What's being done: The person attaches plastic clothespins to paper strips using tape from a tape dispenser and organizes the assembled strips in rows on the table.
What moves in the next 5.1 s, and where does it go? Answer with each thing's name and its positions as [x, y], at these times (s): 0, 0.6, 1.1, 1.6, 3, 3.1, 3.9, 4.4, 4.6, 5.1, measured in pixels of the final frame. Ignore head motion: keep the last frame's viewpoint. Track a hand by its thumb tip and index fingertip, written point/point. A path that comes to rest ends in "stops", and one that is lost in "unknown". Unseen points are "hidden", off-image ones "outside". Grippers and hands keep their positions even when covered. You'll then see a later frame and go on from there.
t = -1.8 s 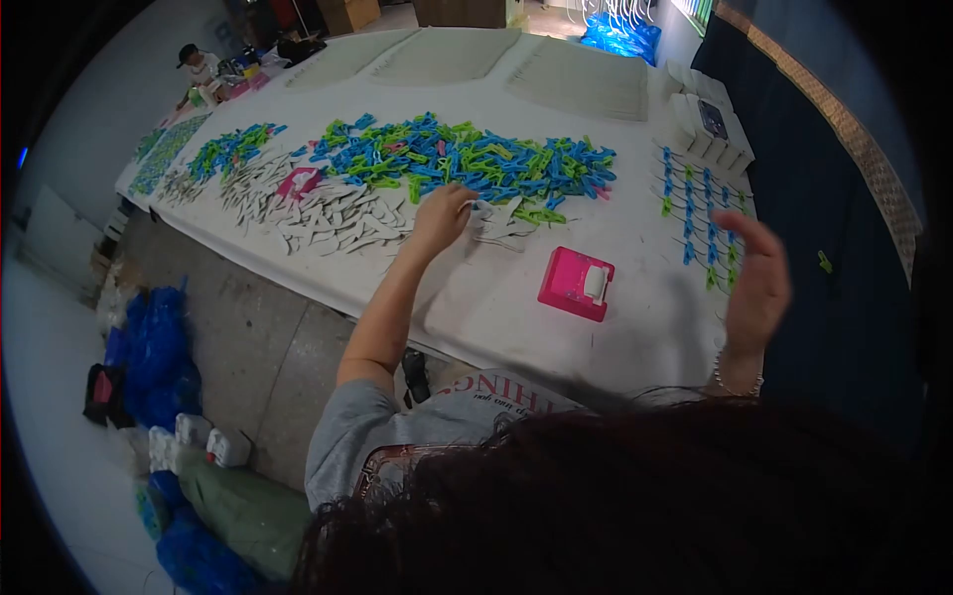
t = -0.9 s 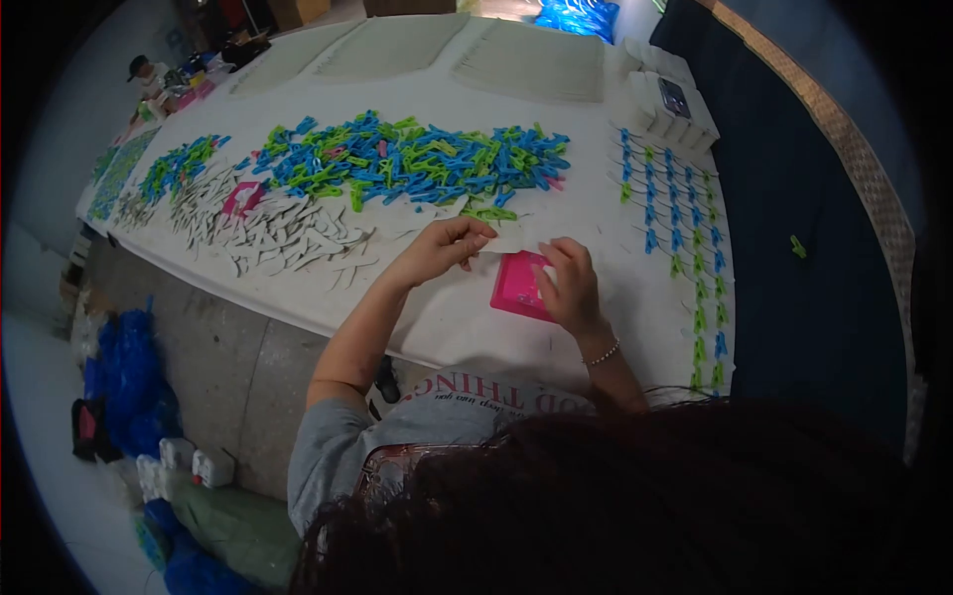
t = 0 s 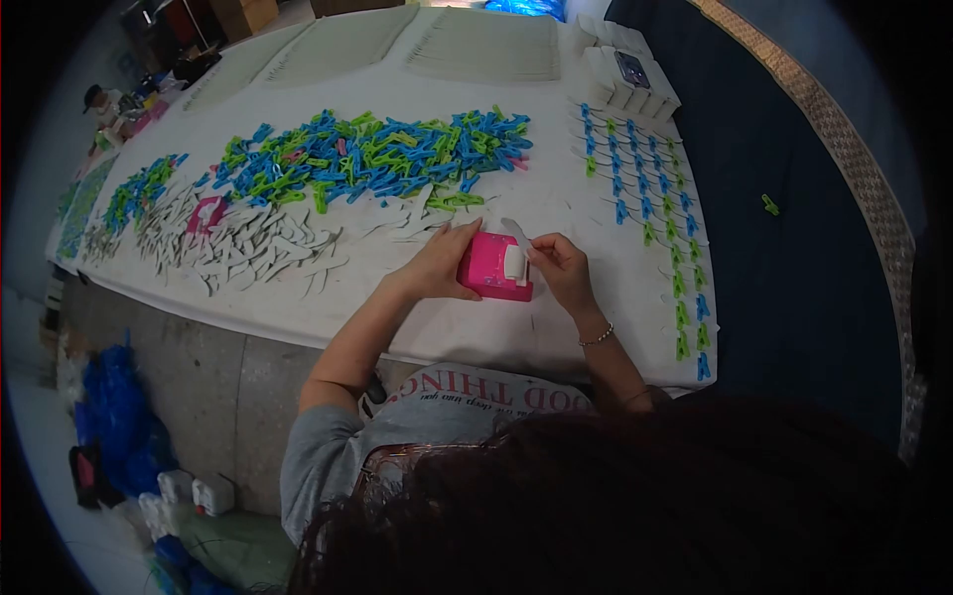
white paper strip: [517, 234] [584, 206] [635, 200] [706, 194] [540, 253] [544, 250] [510, 249] [542, 256] [550, 244] [447, 172]
left hand: [475, 301]/[480, 221] [144, 139]/outside [146, 204]/outside [477, 182]/[495, 90] [512, 259]/[510, 253] [522, 260]/[518, 255] [488, 250]/[493, 230] [519, 261]/[523, 244] [529, 262]/[534, 247] [452, 192]/[441, 171]
right hand: [531, 252]/[530, 248] [579, 226]/[582, 220] [873, 349]/[884, 321] [678, 230]/[675, 222] [562, 253]/[558, 246] [556, 247]/[555, 231] [523, 260]/[521, 242] [564, 263]/[561, 242] [566, 250]/[560, 223] [462, 203]/[464, 198]

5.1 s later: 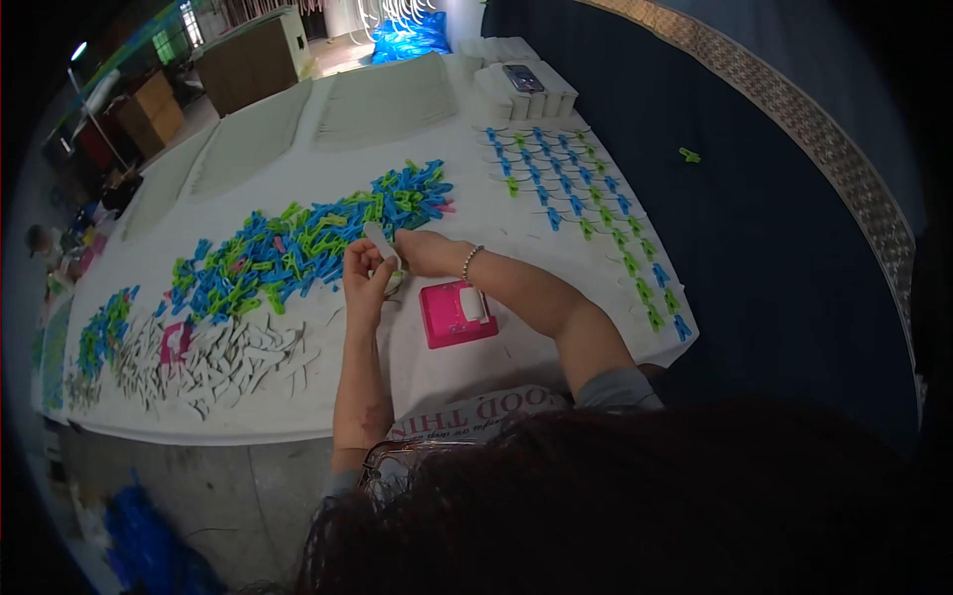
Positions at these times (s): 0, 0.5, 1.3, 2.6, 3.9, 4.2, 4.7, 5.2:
white paper strip: [381, 244] [411, 255] [430, 267] [516, 212] stops
green clothespin: hidden [464, 230] [447, 274] [520, 208] stops
white paper strip: hidden hidden hidden hidden [435, 280] [460, 290] [460, 300] [482, 294]
left hand: [392, 260]/[375, 243] [418, 278]/[408, 253] [432, 289]/[422, 259] [403, 255]/[395, 240] [406, 287]/[406, 279] [435, 293]/[439, 280] [436, 305]/[439, 295] [458, 306]/[455, 301]
right hand: [405, 265]/[405, 259] [469, 241]/[468, 224] [458, 282]/[458, 264] [519, 206]/[513, 210] [462, 274]/[456, 266] [474, 290]/[470, 282] [474, 298]/[470, 291] [502, 293]/[496, 286]

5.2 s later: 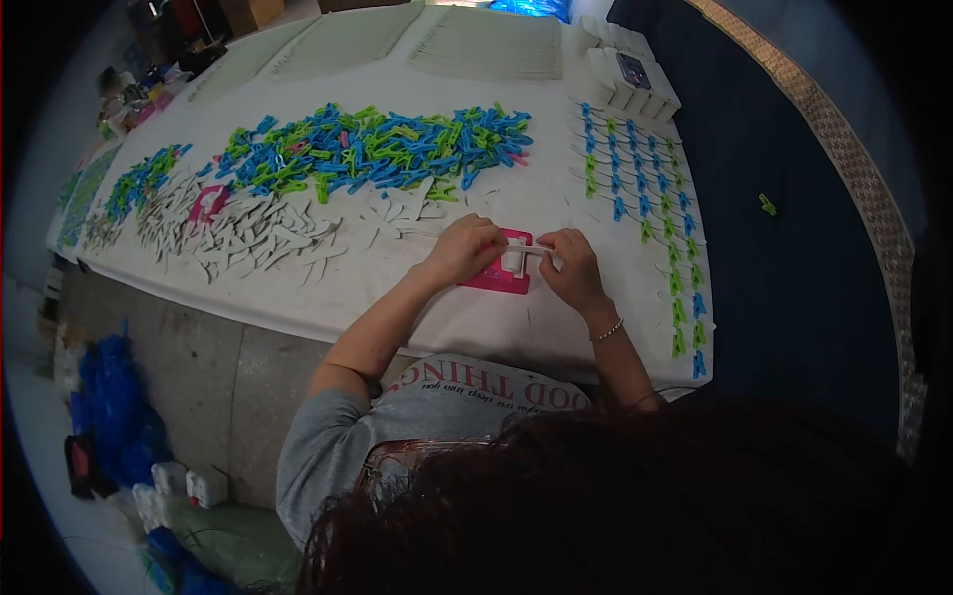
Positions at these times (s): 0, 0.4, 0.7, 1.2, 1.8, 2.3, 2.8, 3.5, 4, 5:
white paper strip: [527, 248] [535, 231] [511, 229] [510, 249] [543, 228] [471, 180] [485, 198] [493, 203] [545, 223] [655, 257]
blue clothespin: hidden hidden hidden hidden hidden hidden [521, 178] [509, 210] [557, 217] [655, 258]
left hand: [499, 251]/[499, 246] [517, 247]/[512, 241] [504, 242]/[505, 222] [490, 254]/[493, 235] [519, 242]/[519, 223] [473, 202]/[466, 180] [473, 208]/[471, 186] [487, 221]/[485, 198] [491, 218]/[485, 181] [470, 198]/[464, 174]
right hand: [546, 255]/[543, 246] [534, 239]/[539, 215] [518, 247]/[519, 226] [530, 257]/[528, 239] [550, 234]/[549, 209] [485, 167]/[482, 157] [536, 185]/[540, 172] [522, 220]/[527, 206] [558, 237]/[567, 230] [653, 266]/[658, 272]

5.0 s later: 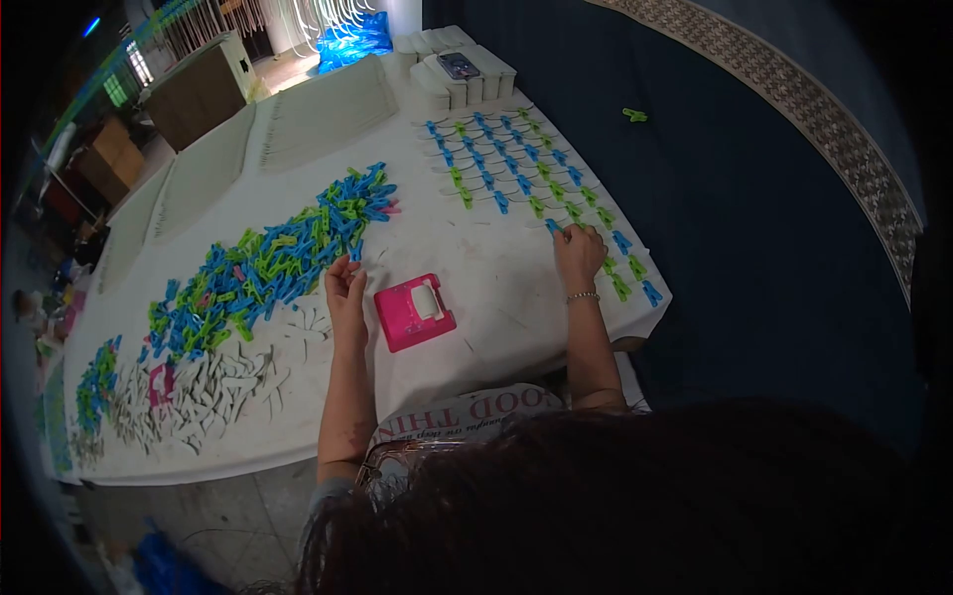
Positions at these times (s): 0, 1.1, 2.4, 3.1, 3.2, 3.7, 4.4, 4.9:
white paper strip: hidden [325, 291] [399, 301] [433, 284] [432, 283] [401, 286] [431, 288] [379, 261]
left hand: [360, 273]/[345, 255] [327, 304]/[324, 310] [380, 294]/[378, 286] [418, 299]/[411, 298] [425, 296]/[417, 296] [407, 298]/[395, 276] [418, 302]/[412, 285] [391, 282]/[377, 263]
right hand: [558, 234]/[566, 236] [465, 265]/[465, 259] [422, 291]/[415, 285] [453, 272]/[444, 262] [445, 270]/[437, 254] [422, 295]/[413, 274] [458, 281]/[443, 268] [420, 239]/[414, 227]

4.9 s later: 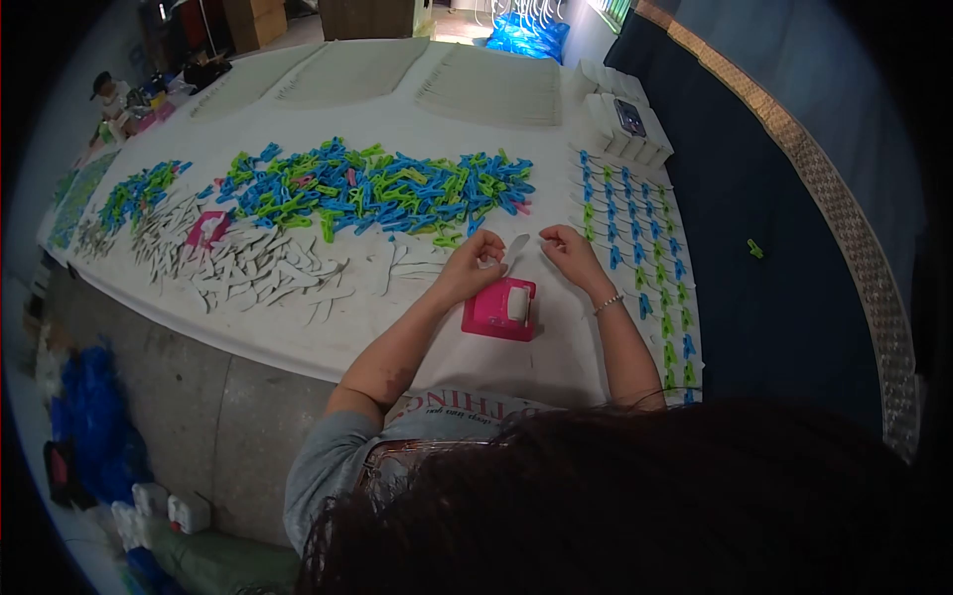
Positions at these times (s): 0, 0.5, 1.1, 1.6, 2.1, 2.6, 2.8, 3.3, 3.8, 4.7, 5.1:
white paper strip: [514, 248] [494, 244] [503, 262] [504, 264] [637, 325] [647, 326] stops
pink clothespin: [523, 208] [525, 215] [527, 269] [525, 271] [640, 333] stops
white paper strip: hidden hidden hidden hidden hidden hidden hidden hidden [390, 243] [517, 295] [522, 299]
left hand: [504, 271]/[502, 248] [489, 260]/[486, 237] [497, 278]/[498, 253] [496, 280]/[499, 256] [488, 253]/[489, 227] [451, 238]/[448, 215] [408, 244]/[403, 224] [393, 258]/[389, 244] [392, 243]/[385, 235] [504, 286]/[505, 279] [497, 298]/[496, 291]
right hand: [544, 250]/[543, 236] [532, 224]/[538, 224] [538, 281]/[549, 273] [537, 288]/[545, 280] [639, 343]/[643, 347] [648, 342]/[652, 348] [649, 341]/[653, 346] [645, 320]/[655, 317] [579, 299]/[586, 294] [528, 298]/[528, 292] [547, 307]/[546, 301]

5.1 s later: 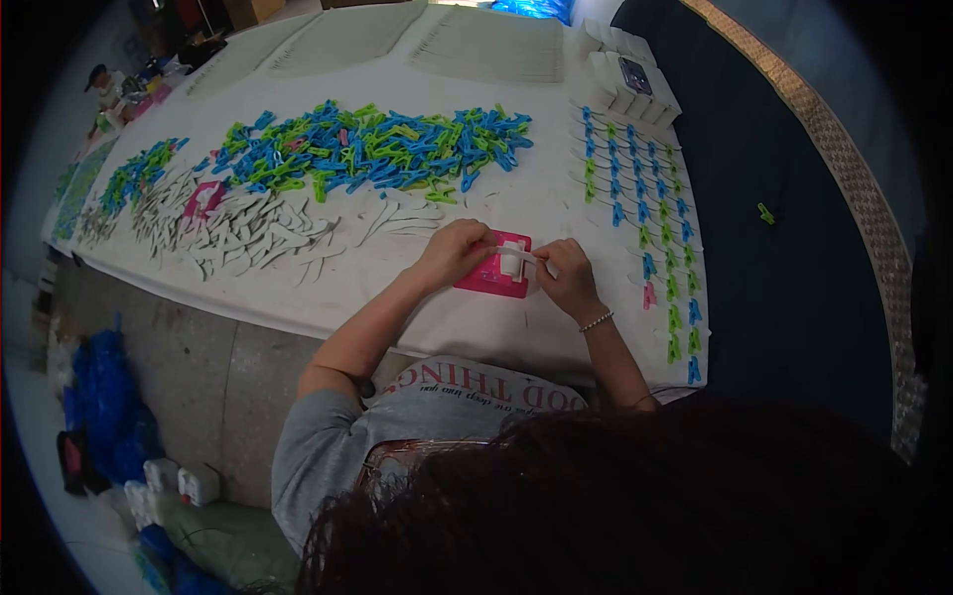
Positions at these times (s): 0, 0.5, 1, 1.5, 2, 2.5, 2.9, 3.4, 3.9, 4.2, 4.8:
white paper strip: [515, 253] [539, 231] [507, 237] [539, 253] [494, 199] [454, 197] stops
left hand: [489, 252]/[487, 245] [520, 252]/[513, 248] [490, 243]/[496, 225] [514, 257]/[518, 241] [482, 224]/[474, 200] [451, 224]/[437, 202] [446, 225]/[433, 201] [440, 222]/[428, 198] [450, 216]/[442, 195] stops
right hand: [542, 262]/[540, 256] [534, 246]/[540, 221] [521, 258]/[519, 239] [565, 259]/[560, 239] [529, 323]/[523, 308] [493, 373]/[481, 362] [505, 361]/[508, 359] [596, 377]/[598, 377] [636, 449]/[635, 450] [610, 456]/[613, 455] [614, 422]/[610, 422]

